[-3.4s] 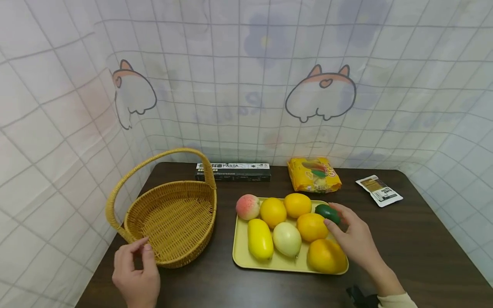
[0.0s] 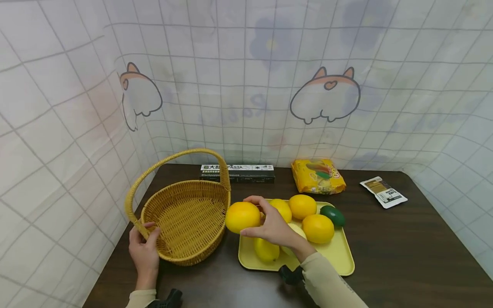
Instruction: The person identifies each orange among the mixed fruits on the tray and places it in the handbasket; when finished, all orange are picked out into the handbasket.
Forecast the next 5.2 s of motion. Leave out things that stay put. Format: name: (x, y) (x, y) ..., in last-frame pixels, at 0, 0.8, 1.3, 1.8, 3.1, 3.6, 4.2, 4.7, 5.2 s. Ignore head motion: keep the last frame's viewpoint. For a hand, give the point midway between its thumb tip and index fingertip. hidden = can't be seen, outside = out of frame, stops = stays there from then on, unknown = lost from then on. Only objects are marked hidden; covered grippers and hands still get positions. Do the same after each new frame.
orange: (243, 218) (217, 215) (200, 217) (186, 228) (192, 239) stops
right hand: (242, 212) (217, 210) (201, 212) (187, 222) (187, 229) (216, 223) (262, 217) (312, 207) (325, 212)

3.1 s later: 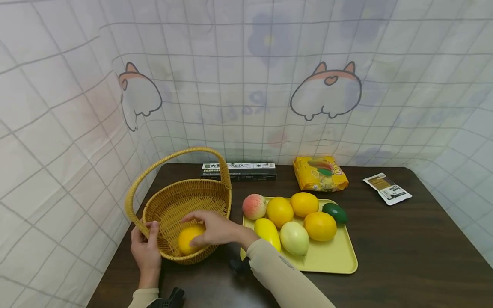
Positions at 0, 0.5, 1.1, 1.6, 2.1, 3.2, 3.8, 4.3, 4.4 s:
right hand: (188, 228) (217, 222) (263, 216) (313, 205) (327, 210) (318, 221) (312, 224) (321, 216) (322, 215)

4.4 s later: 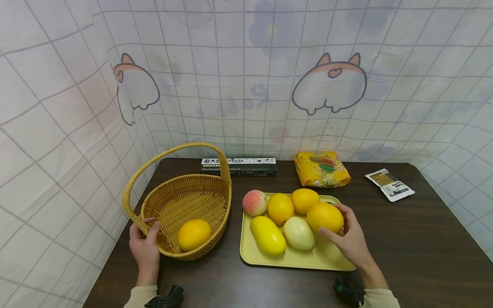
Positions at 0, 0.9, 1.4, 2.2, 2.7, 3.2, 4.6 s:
orange: (325, 219) (307, 216) (291, 206) (243, 204) (226, 208) (215, 206) (194, 206)
right hand: (324, 213) (305, 211) (289, 201) (243, 199) (226, 202) (215, 199) (193, 201)

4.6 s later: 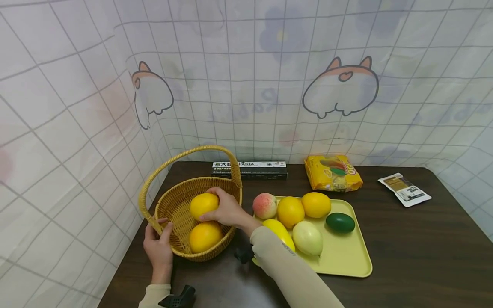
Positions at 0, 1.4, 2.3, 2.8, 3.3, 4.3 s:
orange: (205, 207) (209, 210) (219, 206) stops
right hand: (205, 202) (214, 199) (259, 194) (291, 184) (318, 186) (315, 196)

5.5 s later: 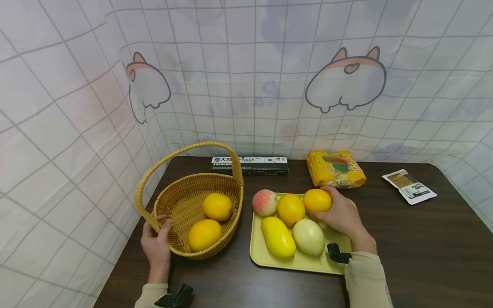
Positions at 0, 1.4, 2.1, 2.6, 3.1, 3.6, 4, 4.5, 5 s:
orange: (317, 202) (256, 203) (214, 215) (205, 207) (200, 205) (214, 200) (216, 202) (189, 204) (198, 194)
right hand: (313, 197) (254, 199) (214, 210) (205, 203) (199, 201) (212, 197) (214, 199) (189, 200) (194, 202)

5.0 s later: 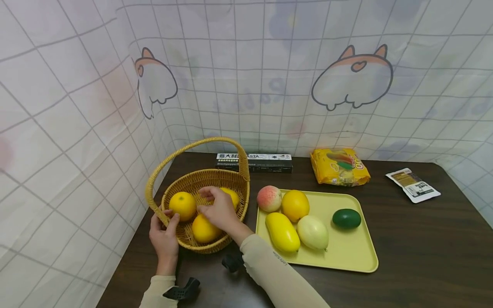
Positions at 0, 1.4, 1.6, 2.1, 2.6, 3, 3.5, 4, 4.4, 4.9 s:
orange: (295, 205) (295, 205) (295, 205) (295, 205) (295, 205) (295, 204) (295, 203) (300, 188) (261, 195) (225, 210)
right hand: (201, 197) (252, 195) (263, 190) (287, 182) (300, 186) (294, 191) (291, 197) (293, 184) (256, 192) (221, 208)

